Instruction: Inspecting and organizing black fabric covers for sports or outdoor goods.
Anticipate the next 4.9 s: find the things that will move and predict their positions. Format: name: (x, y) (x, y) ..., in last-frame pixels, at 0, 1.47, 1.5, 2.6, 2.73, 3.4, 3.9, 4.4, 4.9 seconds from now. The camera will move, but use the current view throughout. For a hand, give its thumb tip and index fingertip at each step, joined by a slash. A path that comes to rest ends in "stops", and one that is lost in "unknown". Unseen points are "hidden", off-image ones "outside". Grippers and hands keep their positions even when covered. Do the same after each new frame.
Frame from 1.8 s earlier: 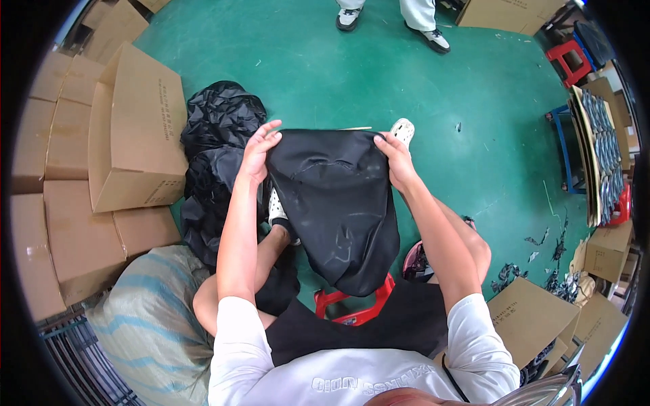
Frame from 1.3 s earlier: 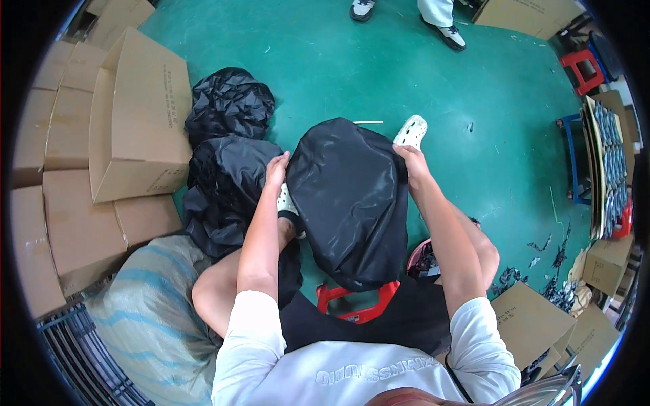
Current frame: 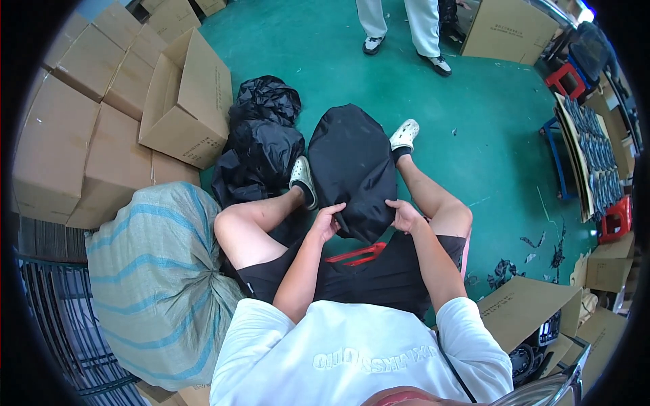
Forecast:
black fabric cover: (352, 171) (359, 132) stops
black fabric cover: hidden hidden hidden (235, 181) (238, 177) (214, 118) (381, 207) (391, 197) (358, 185)
left hand: (345, 205)/(348, 202) (364, 212)/(351, 184) (364, 212)/(351, 183) (302, 178)/(297, 164) (271, 176)/(265, 171) (162, 103)/(178, 91) (418, 303)/(412, 291) (319, 169)/(347, 177) (286, 163)/(290, 139)
right hand: (385, 200)/(377, 201) (370, 207)/(378, 182) (370, 207)/(379, 181) (459, 192)/(465, 196) (462, 194)/(467, 198) (453, 194)/(459, 192) (419, 191)/(396, 200) (394, 161)/(378, 167) (430, 165)/(403, 163)

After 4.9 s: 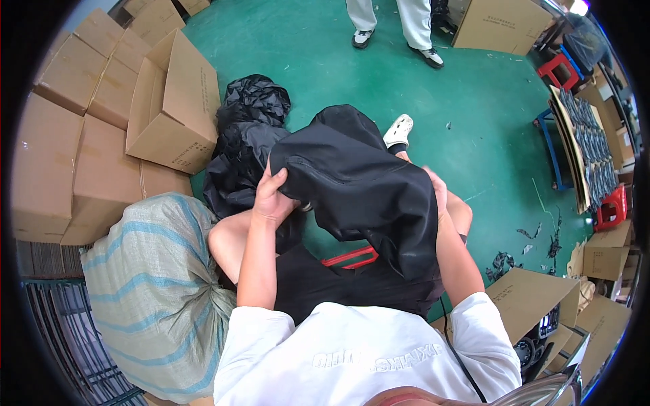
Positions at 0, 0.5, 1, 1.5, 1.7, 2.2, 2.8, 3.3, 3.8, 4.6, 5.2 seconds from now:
black fabric cover: (361, 191) (353, 184) (338, 192) (336, 203) (370, 196) (354, 195) stops
left hand: (284, 171)/(287, 143) (278, 162)/(279, 133) (297, 164)/(296, 139) (276, 175)/(278, 171) (328, 210)/(320, 208) (324, 209)/(323, 217) (320, 206)/(319, 213) (319, 206)/(319, 213) (322, 207)/(320, 214) (318, 207)/(317, 213) (316, 207)/(316, 214)
right hand: (433, 166)/(405, 164) (438, 182)/(408, 167) (397, 208)/(377, 200) (380, 179)/(377, 175) (407, 210)/(413, 209) (394, 204)/(395, 198) (390, 201)/(392, 196) stops

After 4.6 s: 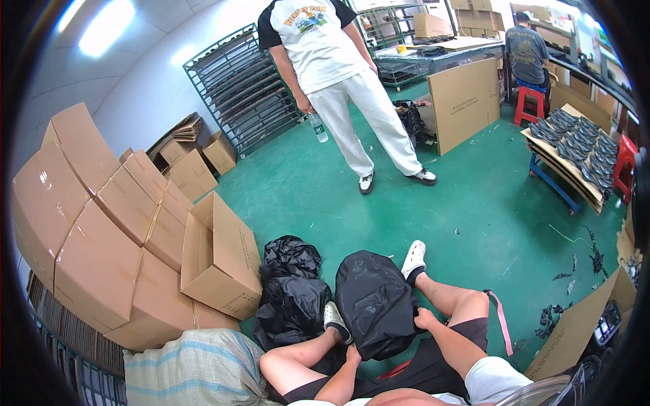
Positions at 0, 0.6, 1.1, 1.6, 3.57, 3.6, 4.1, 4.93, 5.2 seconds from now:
left hand: (358, 341)/(359, 346) (356, 341)/(358, 347) (362, 343)/(365, 345) (356, 339)/(360, 342) (340, 320)/(358, 322) (340, 321)/(359, 321) (363, 329)/(368, 322) (361, 329)/(363, 327) (361, 328)/(366, 328)
right hand: (416, 318)/(417, 313) (416, 317)/(417, 313) (419, 319)/(420, 315) (417, 317)/(418, 313) (418, 298)/(412, 295) (418, 298)/(412, 296) (420, 307)/(415, 303) (416, 316)/(417, 313) (415, 317)/(416, 315)

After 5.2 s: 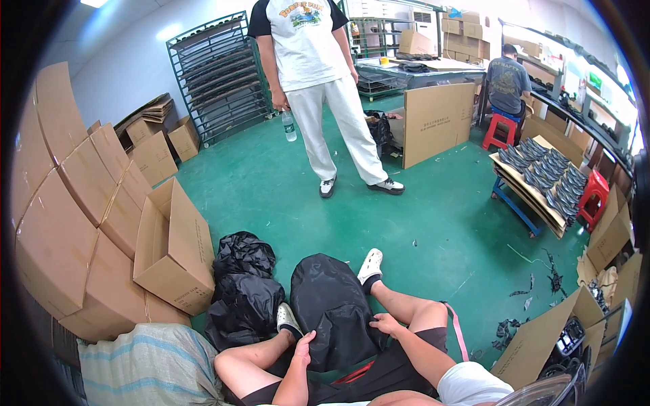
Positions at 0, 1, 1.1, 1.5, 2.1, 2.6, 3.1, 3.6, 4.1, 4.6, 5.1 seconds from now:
left hand: (315, 332)/(320, 332) (316, 336)/(319, 330) (316, 336)/(319, 330) (311, 332)/(321, 333) (314, 340)/(320, 339) (315, 336)/(318, 334) (316, 339)/(325, 336) (298, 329)/(303, 327) (296, 325)/(300, 323) (288, 313)/(289, 312) (286, 313)/(285, 312)
right hand: (369, 324)/(370, 322) (370, 320)/(372, 316) (368, 321)/(370, 317) (367, 321)/(370, 317) (364, 323)/(366, 318) (369, 328)/(364, 325) (382, 327)/(376, 320) (370, 317)/(366, 315) (370, 312)/(367, 312) (362, 300)/(359, 301) (363, 300)/(361, 301)

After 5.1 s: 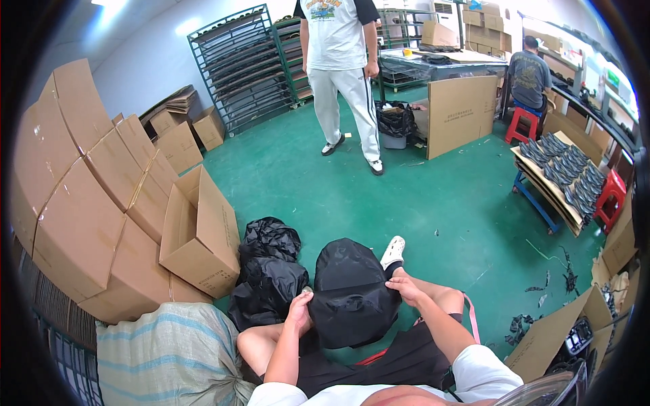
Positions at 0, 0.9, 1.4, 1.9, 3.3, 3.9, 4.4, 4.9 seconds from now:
black fabric cover: (352, 316) (352, 303) (344, 283) (345, 290) (351, 289) stops
left hand: (312, 294)/(311, 293) (311, 273)/(315, 274) (307, 251)/(309, 251) (308, 270)/(313, 277) (341, 332)/(346, 329) (348, 349)/(354, 350) (348, 347)/(353, 345) (368, 328)/(358, 314)
right hand: (386, 284)/(384, 285) (379, 269)/(377, 268) (369, 248)/(367, 249) (369, 254)/(372, 258) (381, 323)/(383, 326) (392, 333)/(392, 337) (391, 335)/(390, 337) (365, 320)/(364, 303)

